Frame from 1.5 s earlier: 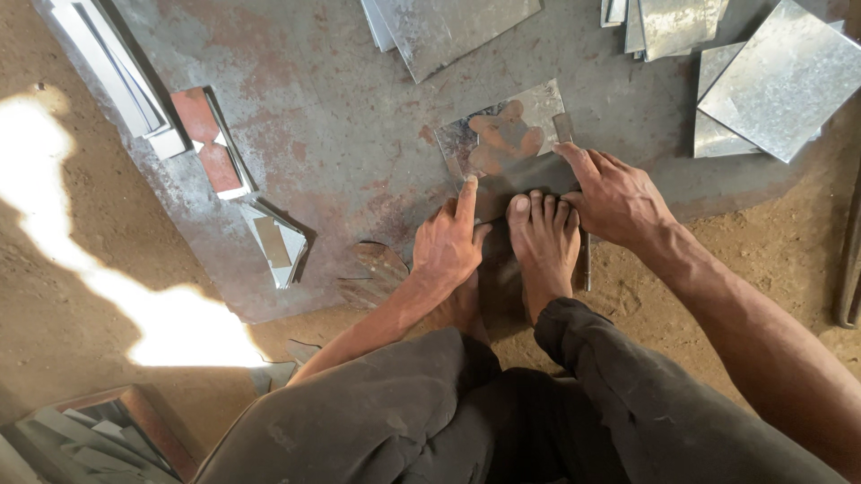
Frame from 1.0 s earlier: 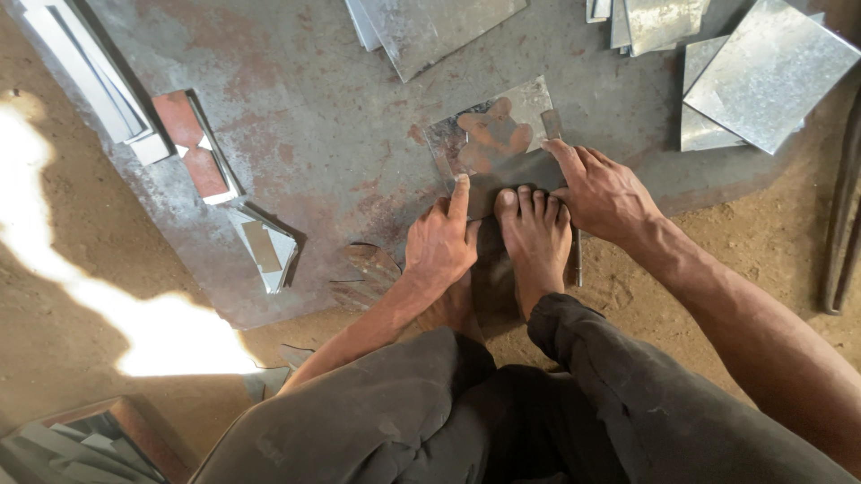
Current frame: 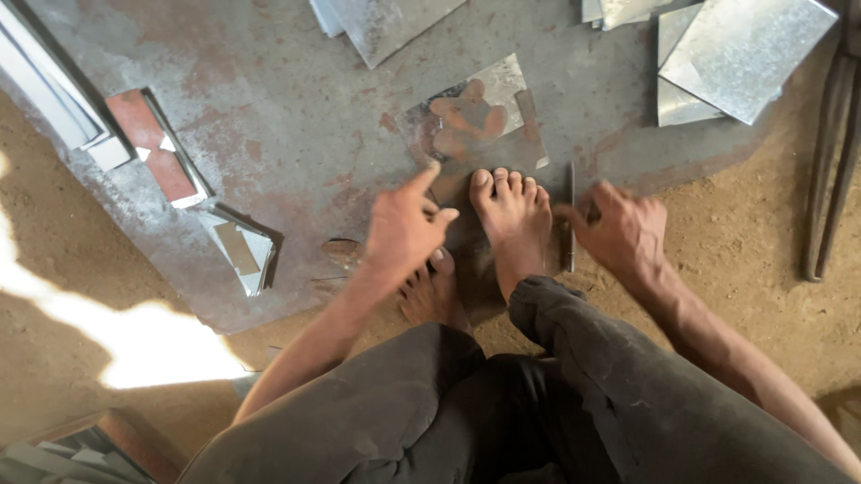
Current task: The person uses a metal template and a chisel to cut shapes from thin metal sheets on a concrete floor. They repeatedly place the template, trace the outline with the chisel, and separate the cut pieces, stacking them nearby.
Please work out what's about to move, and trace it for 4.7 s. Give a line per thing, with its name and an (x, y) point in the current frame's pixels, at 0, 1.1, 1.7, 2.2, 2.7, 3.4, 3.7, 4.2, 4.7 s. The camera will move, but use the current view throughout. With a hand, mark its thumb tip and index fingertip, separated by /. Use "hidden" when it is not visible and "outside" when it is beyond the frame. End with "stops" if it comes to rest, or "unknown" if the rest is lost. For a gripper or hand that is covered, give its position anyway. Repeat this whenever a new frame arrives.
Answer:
thin pointed steel chisel: (572, 218) (602, 202) (625, 183) (570, 217) (569, 231) (470, 252) (455, 248) (460, 247) (474, 214)
left hand: (453, 216)/(433, 167) (488, 165)/(530, 150) (480, 173)/(529, 154) (493, 164)/(534, 151) (491, 168)/(537, 152) (458, 191)/(425, 141) (461, 193)/(428, 153) stops
right hand: (559, 210)/(591, 209) (582, 178)/(580, 182) (590, 166)/(595, 163) (560, 192)/(565, 195) (560, 200)/(564, 201) (476, 244)/(470, 231) (474, 240)/(471, 229) (486, 249)/(484, 239) (498, 208)/(498, 202)

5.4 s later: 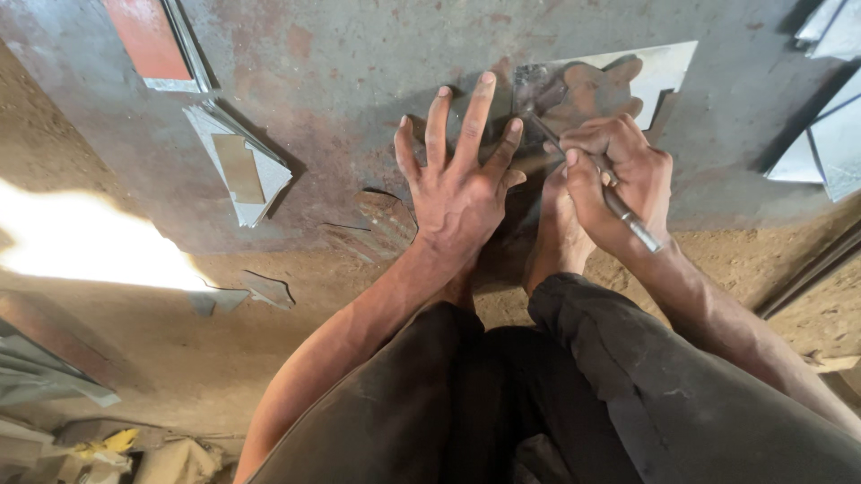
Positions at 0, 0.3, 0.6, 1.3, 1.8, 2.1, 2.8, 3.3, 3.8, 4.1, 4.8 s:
thin pointed steel chisel: (599, 186) (587, 219) (631, 188) (647, 131) (625, 155) (616, 155) (684, 110) (691, 117) (689, 50) (712, 81) (750, 123)
left hand: (527, 171)/(519, 133) (521, 135)/(513, 137) (514, 148)/(520, 133) (547, 193)/(549, 152) (615, 201)/(583, 179) (606, 197)/(576, 194) (615, 192)/(580, 154) (602, 181)/(586, 123) (605, 187)/(590, 116) (612, 187)/(587, 106) (604, 185)/(586, 108)
right hand: (577, 156)/(579, 152) (558, 195)/(563, 186) (587, 179)/(588, 169) (607, 123)/(601, 113) (612, 102)/(594, 118) (637, 104)/(633, 103) (648, 119)/(590, 116) (630, 129)/(600, 109) (622, 93)/(576, 76) (662, 97)/(656, 68) (701, 111)/(710, 100)

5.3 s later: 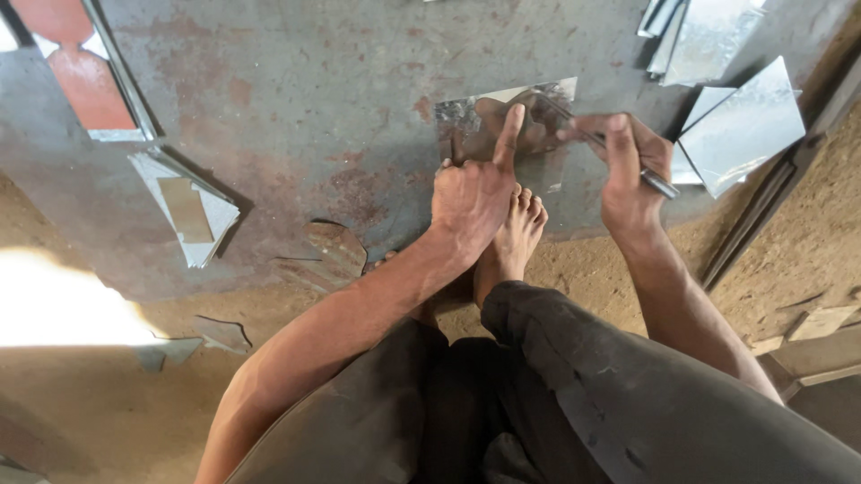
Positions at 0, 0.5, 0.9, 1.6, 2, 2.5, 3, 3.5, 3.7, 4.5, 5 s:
thin pointed steel chisel: (608, 145) (588, 186) (590, 196) (561, 231) (615, 194) (634, 137) (631, 153) (644, 146) (580, 141) (524, 155) (527, 159)
left hand: (494, 186)/(503, 108) (489, 190)/(500, 110) (498, 188)/(502, 111) (503, 196)/(512, 123) (495, 199)/(510, 136) (518, 200)/(544, 136) (513, 205)/(538, 143) (511, 199)/(539, 139) (520, 197)/(532, 145) (509, 208)/(500, 194) (497, 198)/(487, 184)
right hand: (613, 123)/(587, 124) (573, 151)/(575, 156) (593, 181)/(590, 182) (560, 205)/(555, 205) (571, 190)/(566, 173) (469, 220)/(495, 191) (462, 225)/(486, 191) (487, 170)/(493, 134) (534, 139)/(530, 126) (482, 152)/(475, 144) (483, 168)/(489, 163)

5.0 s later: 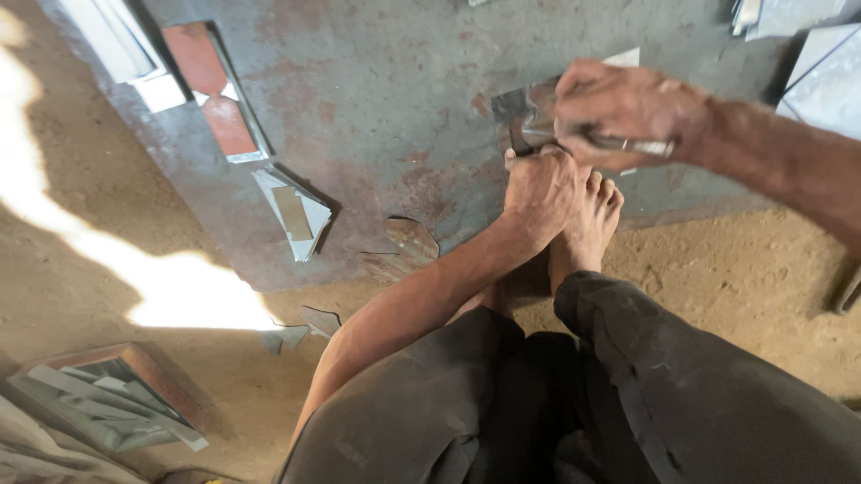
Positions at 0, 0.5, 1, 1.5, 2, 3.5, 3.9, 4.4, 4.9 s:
rusty shaped metal template: (558, 129) (558, 129) (558, 129) (558, 129) (558, 129) (558, 129) (558, 129) (558, 129) (567, 105)
thin pointed steel chisel: (599, 140) (695, 239) stops
thin galvanized metal sheet: (565, 116) (564, 122) (562, 93) outside outside (517, 84) (516, 87) (561, 88) (857, 93)
few galvanized metal sheets: hidden outside outside outside outside (509, 95) (508, 92) (547, 92) (852, 96)
left hand: (574, 188)/(563, 174) (505, 116)/(491, 112) (487, 93)/(472, 72) outside outside (486, 75)/outside (486, 70)/outside (484, 61)/(495, 5) (531, 133)/(532, 2)
right hand: (551, 154)/(557, 149) (695, 149)/(688, 132) (628, 42)/(620, 42) outside outside outside (597, 160)/(587, 60) (587, 83)/(601, 63) outside

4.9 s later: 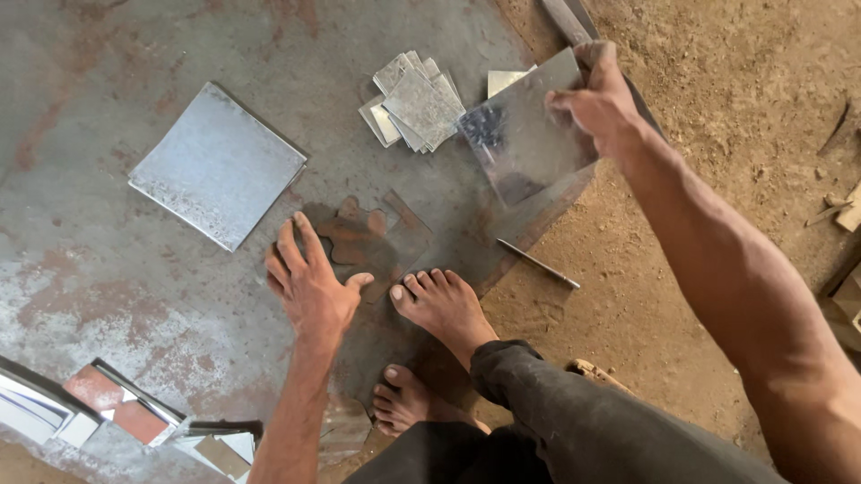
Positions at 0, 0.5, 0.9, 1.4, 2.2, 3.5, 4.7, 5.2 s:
rusty shaped metal template: (366, 250) (382, 251) (440, 205) (333, 238) (376, 253) (370, 255) (379, 260) (379, 260)
thin pointed steel chisel: (538, 263) (538, 263) (538, 263) hidden hidden hidden hidden (555, 254)
thin galvanized metal sheet: (219, 164) (219, 164) (243, 163) (319, 213) (373, 247) (362, 245) (371, 256) (371, 256)
left hand: (368, 276)/(297, 216) (369, 264)/(347, 249) (300, 232)/(256, 201) (309, 278)/(296, 274) (389, 316)/(345, 273) (387, 315)/(343, 281) (385, 331)/(356, 295) (388, 280)/(400, 246)
right hand: (552, 95)/(574, 55) (432, 245)/(422, 190) (482, 196)/(482, 173) (383, 222)/(379, 174) (447, 283)/(416, 224) (435, 275)/(404, 230) (466, 264)/(451, 220) (579, 270)/(586, 254)

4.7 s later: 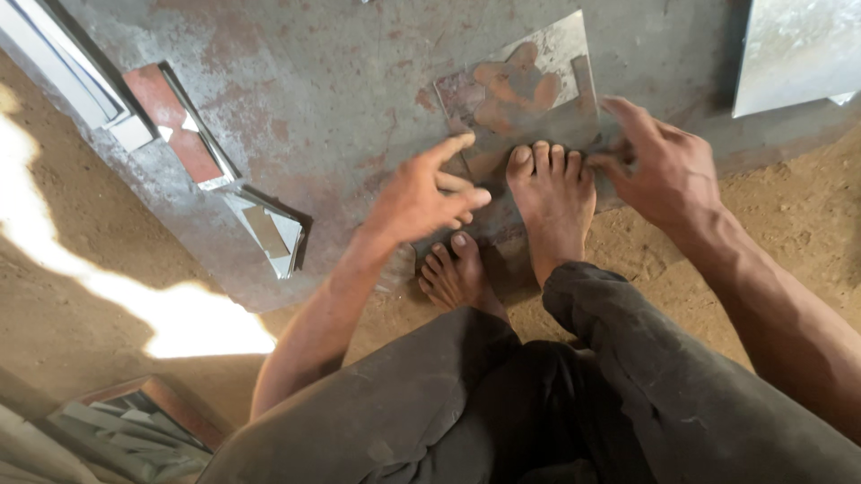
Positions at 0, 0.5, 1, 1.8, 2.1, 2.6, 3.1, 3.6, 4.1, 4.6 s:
thin pointed steel chisel: hidden (695, 207) (700, 210) (674, 192) (621, 205) (565, 255) (542, 249) (547, 158) (542, 200) (581, 146)
left hand: (481, 194)/(462, 138) (509, 139)/(551, 103) (524, 139)/(567, 118) (517, 142)/(570, 118) (515, 138)/(567, 116) (487, 161)/(444, 72) (495, 166)/(445, 94) (489, 175)/(466, 139) (488, 172)/(476, 144) (490, 153)/(481, 133)
right hand: (596, 166)/(612, 104) (709, 238)/(729, 225) (669, 165)/(655, 171) (657, 151)/(662, 157) (609, 171)/(614, 173) (536, 236)/(537, 217) (525, 222)/(531, 209) (526, 136)/(533, 142) (525, 172)/(527, 171) (561, 137)/(554, 144)

